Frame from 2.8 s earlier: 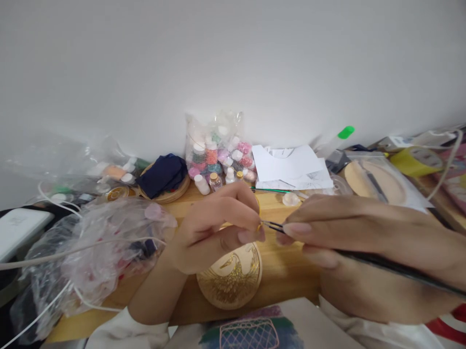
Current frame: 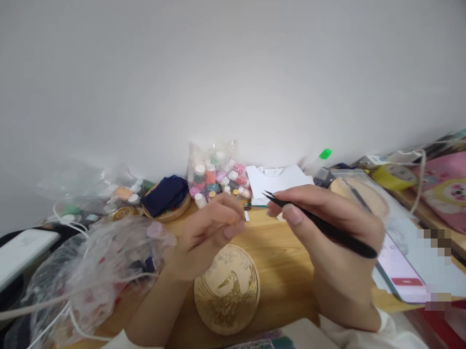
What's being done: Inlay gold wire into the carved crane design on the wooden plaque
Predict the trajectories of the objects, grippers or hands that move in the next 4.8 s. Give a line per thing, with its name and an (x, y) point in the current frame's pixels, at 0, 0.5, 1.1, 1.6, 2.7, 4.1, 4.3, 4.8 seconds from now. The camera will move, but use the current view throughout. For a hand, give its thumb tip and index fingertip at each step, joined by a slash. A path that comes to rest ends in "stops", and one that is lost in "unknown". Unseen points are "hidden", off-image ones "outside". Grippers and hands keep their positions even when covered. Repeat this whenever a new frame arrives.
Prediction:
black tweezers: (320, 225) hidden outside outside outside (274, 269) (269, 268) (263, 262)
thin gold wire: hidden hidden outside outside outside (174, 258) (174, 241) (181, 226)
left hand: (230, 233)/(240, 238) outside unknown
right hand: (279, 211)/(276, 197) (336, 305)/(331, 297) outside outside outside (259, 272)/(258, 275) (253, 272)/(253, 275) (247, 265)/(251, 269)

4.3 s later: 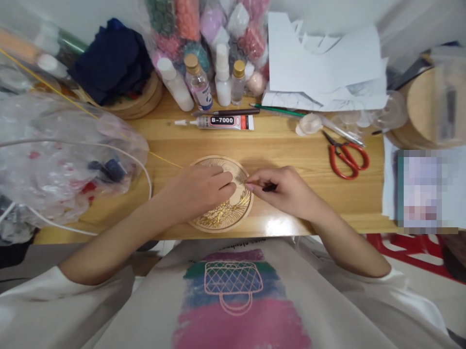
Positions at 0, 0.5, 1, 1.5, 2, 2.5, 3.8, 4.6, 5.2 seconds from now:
black tweezers: (269, 186) (263, 179) (258, 181) (265, 177) (281, 171) (279, 172) (267, 175) (267, 180) (272, 175)
thin gold wire: (124, 137) (134, 115) (136, 121) (141, 121) (143, 121) (148, 115) (145, 120) (153, 121) (146, 121)
left hand: (226, 188)/(230, 198) (230, 184)/(238, 190) (227, 183)/(231, 185) (227, 183)/(231, 185) (227, 179)/(230, 181) (230, 176)/(226, 177) (230, 178)/(229, 177) (230, 180)/(224, 182) (231, 179)/(225, 179)
right hand: (248, 188)/(247, 191) (242, 180)/(245, 185) (241, 184)/(241, 186) (244, 180)/(241, 178) (287, 137)/(283, 174) (296, 139)/(263, 179) (243, 184)/(247, 183) (243, 186)/(248, 189) (248, 183)/(255, 182)

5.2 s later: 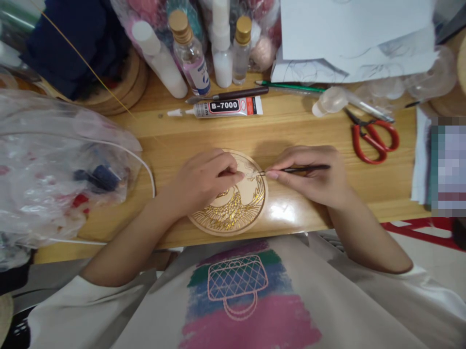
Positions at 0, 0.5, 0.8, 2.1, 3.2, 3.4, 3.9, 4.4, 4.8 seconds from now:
black tweezers: (294, 170) (289, 173) (287, 174) (286, 172) (288, 172) (297, 162) (300, 158) stops
thin gold wire: (132, 115) (133, 116) (131, 116) (157, 118) (154, 112) stops
right hand: (266, 182)/(272, 178) (263, 183)/(266, 184) (261, 184)/(264, 185) (258, 183)/(264, 183) (259, 181)/(264, 182) (265, 166)/(272, 169) (267, 161)/(274, 165) stops

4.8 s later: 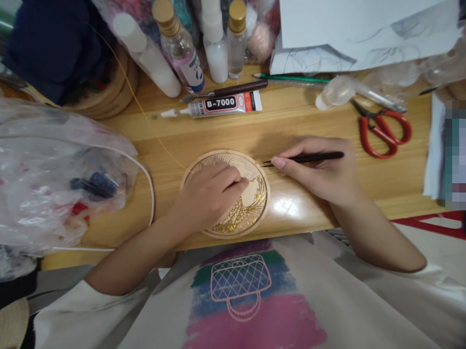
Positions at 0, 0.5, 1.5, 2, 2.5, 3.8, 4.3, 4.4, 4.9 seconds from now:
black tweezers: (304, 158) (302, 163) (291, 171) (293, 170) (291, 171) (287, 193) stops
thin gold wire: (146, 116) (130, 115) (132, 121) (129, 120) (128, 118) (131, 119) (149, 117) (153, 117) (158, 116)
right hand: (268, 161)/(276, 164) (266, 172)/(276, 171) (259, 187)/(267, 184) (262, 185)/(269, 183) (262, 179)/(270, 182) (263, 188)/(261, 186) stops

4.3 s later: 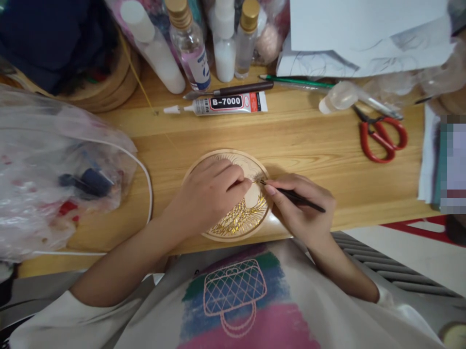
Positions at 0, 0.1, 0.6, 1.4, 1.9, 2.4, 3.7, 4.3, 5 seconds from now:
thin gold wire: (153, 111) (157, 112) (162, 111) (173, 98) (169, 97) (168, 95) (175, 93) stops
left hand: (248, 186)/(243, 187) (248, 184)/(243, 187) (249, 182)/(243, 185) (250, 180)/(243, 182) (245, 184)/(250, 184) (248, 187)/(248, 188) (247, 189)/(254, 187) stops

